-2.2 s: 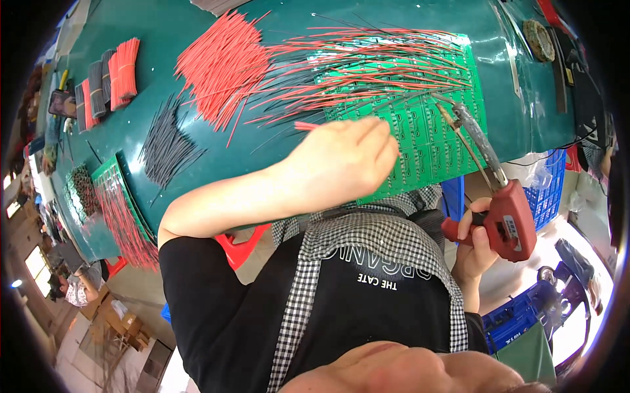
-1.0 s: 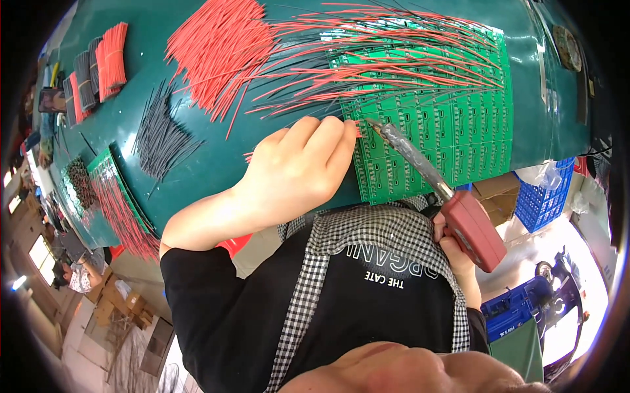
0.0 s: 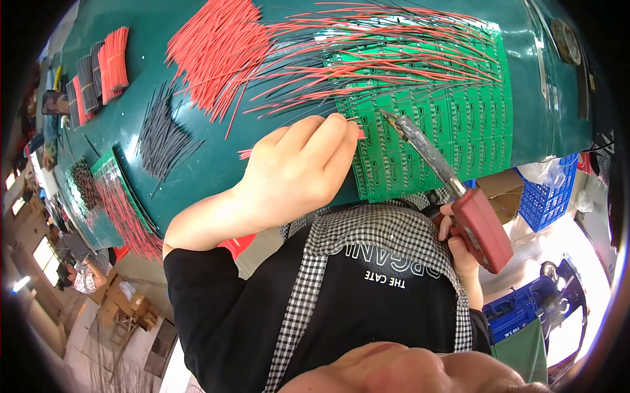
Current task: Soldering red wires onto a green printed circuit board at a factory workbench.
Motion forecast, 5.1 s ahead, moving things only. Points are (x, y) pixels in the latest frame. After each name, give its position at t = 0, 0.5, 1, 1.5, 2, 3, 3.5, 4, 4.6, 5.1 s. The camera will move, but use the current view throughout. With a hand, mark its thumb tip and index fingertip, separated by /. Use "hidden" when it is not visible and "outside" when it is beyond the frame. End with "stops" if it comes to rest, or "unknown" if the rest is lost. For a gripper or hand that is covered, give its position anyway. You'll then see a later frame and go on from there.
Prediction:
small bunch of red wires: (357, 132) (371, 125) (371, 124) (374, 125) (373, 123) (385, 119) (383, 118) (398, 119) stops
left hand: (341, 138)/(340, 131) (355, 129)/(350, 127) (354, 128)/(349, 126) (354, 129)/(356, 120) (348, 130)/(356, 118) (356, 134)/(377, 113) (355, 134)/(377, 114) (366, 135)/(389, 112) (383, 119)/(380, 118) (381, 117)/(380, 116)
right hand: (435, 230)/(443, 211) (433, 227)/(442, 210) (430, 236)/(452, 200) (432, 237)/(454, 197) (435, 230)/(446, 208) (438, 228)/(451, 202) (435, 231)/(455, 201) (442, 222)/(451, 205) (439, 233)/(461, 195) (442, 227)/(459, 203)

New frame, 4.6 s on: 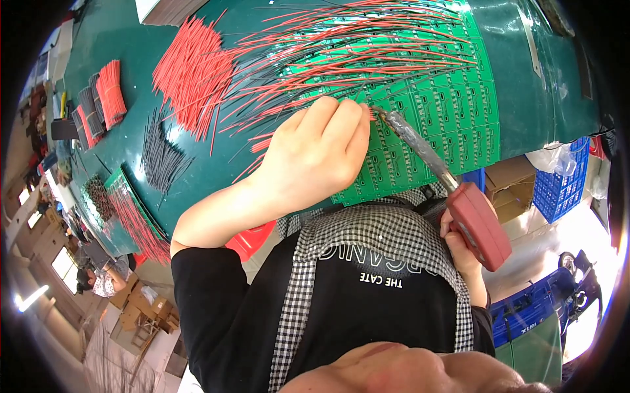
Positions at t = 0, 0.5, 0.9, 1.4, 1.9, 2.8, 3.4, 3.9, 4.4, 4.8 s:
red-handled soldering gun: (463, 199) (471, 202) (466, 197) (464, 196) (489, 204) (475, 204) (474, 198) (475, 200) (478, 206) (465, 196)
small bunch of red wires: (370, 115) (370, 115) (370, 117) (370, 117) (346, 111) (345, 133) (348, 118) (342, 105) (322, 108) (352, 122)
left hand: (353, 122)/(348, 121) (351, 120)/(348, 120) (346, 128)/(356, 111) (343, 135)/(364, 109) (322, 117)/(339, 99) (329, 145)/(337, 127) (327, 133)/(339, 110) (321, 122)/(331, 101) (320, 107)/(322, 95) (325, 133)/(347, 112)
right hand: (433, 233)/(457, 192) (439, 225)/(454, 200) (438, 226)/(451, 198) (435, 228)/(452, 195) (458, 240)/(472, 193) (441, 233)/(456, 205) (436, 232)/(453, 193) (453, 239)/(456, 192) (452, 240)/(455, 200) (433, 230)/(443, 198)

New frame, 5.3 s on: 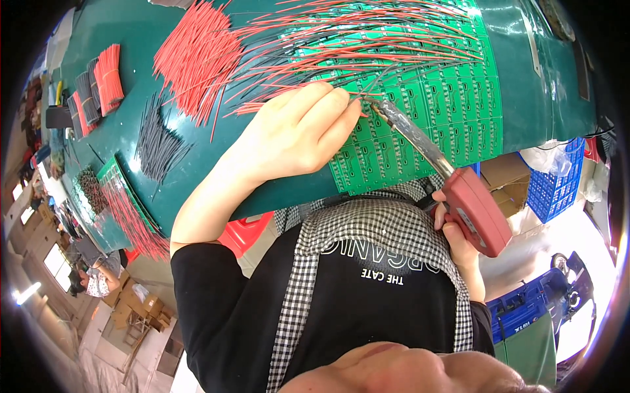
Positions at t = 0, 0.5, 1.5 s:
red-handled soldering gun: (459, 186) (469, 191) (475, 192)
small bunch of red wires: (359, 112) (359, 113) (394, 107)
left hand: (331, 124)/(353, 101) (332, 124)/(353, 101) (364, 113)/(384, 96)
right hand: (433, 221)/(444, 185) (441, 233)/(459, 174) (443, 218)/(453, 197)

